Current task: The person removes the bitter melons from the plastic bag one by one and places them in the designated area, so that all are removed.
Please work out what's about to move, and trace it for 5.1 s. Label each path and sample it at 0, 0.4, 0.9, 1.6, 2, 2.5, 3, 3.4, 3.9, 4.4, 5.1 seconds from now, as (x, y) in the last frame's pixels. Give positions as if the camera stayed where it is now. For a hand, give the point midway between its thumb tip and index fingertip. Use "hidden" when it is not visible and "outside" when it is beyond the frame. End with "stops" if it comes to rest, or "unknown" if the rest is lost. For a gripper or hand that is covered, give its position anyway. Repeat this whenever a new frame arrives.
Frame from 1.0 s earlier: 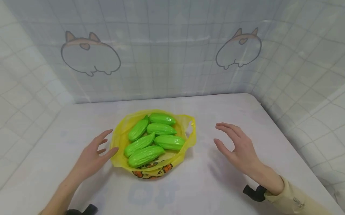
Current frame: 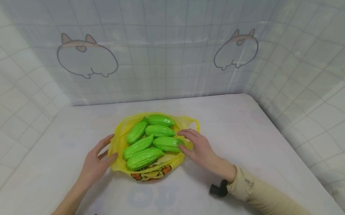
green bitter melon: (169, 144) (169, 144) (168, 144) (170, 142) (172, 138) (180, 130) (187, 124) (191, 121) (200, 113) (206, 116) (209, 120)
right hand: (173, 141) (172, 144) (171, 147) (174, 143) (177, 138) (185, 130) (192, 123) (197, 119) (207, 112) (212, 114) (214, 117)

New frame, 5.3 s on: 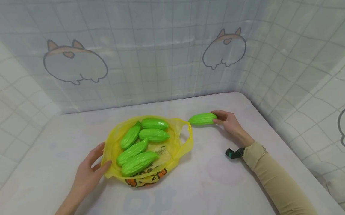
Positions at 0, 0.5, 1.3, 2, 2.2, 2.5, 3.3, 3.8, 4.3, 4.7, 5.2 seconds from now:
right hand: (208, 116) (207, 117) (208, 117) (207, 116) (207, 115) (208, 112) (197, 110) (187, 116) (171, 129) (165, 133) (162, 135)

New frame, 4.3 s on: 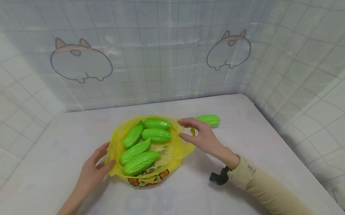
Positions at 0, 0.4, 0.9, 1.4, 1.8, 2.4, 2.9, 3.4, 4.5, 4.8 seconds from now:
green bitter melon: (156, 135) (156, 135) (156, 135) (156, 135) (156, 135) (156, 135) (157, 135) (159, 133) (166, 132) (170, 132)
right hand: (174, 129) (168, 133) (165, 135) (162, 136) (161, 137) (162, 136) (163, 136) (165, 133) (173, 133) (177, 132)

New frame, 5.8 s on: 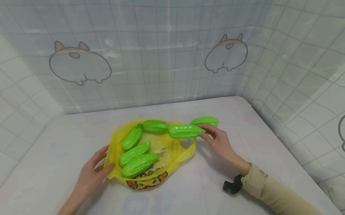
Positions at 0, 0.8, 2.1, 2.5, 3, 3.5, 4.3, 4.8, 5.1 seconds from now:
green bitter melon: (185, 131) (194, 131) (209, 129) (210, 129) (210, 132) stops
right hand: (193, 130) (203, 129) (218, 127) (219, 128) (218, 130) (217, 132) stops

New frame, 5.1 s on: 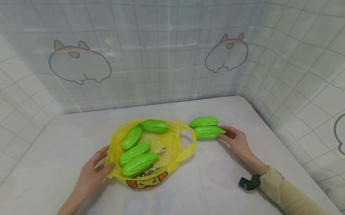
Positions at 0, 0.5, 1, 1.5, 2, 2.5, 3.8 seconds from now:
right hand: (215, 132) (215, 131) (217, 130) (221, 126) (218, 125) (204, 129) (170, 143)

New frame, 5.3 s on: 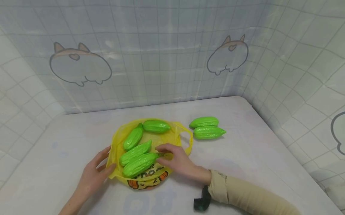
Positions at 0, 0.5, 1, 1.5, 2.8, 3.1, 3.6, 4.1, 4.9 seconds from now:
green bitter melon: (140, 165) (140, 165) (140, 165) (139, 165) (141, 166) (142, 166) (148, 163) (155, 159) (168, 154)
right hand: (151, 156) (148, 158) (148, 159) (148, 159) (150, 159) (151, 159) (158, 156) (166, 153) (179, 149)

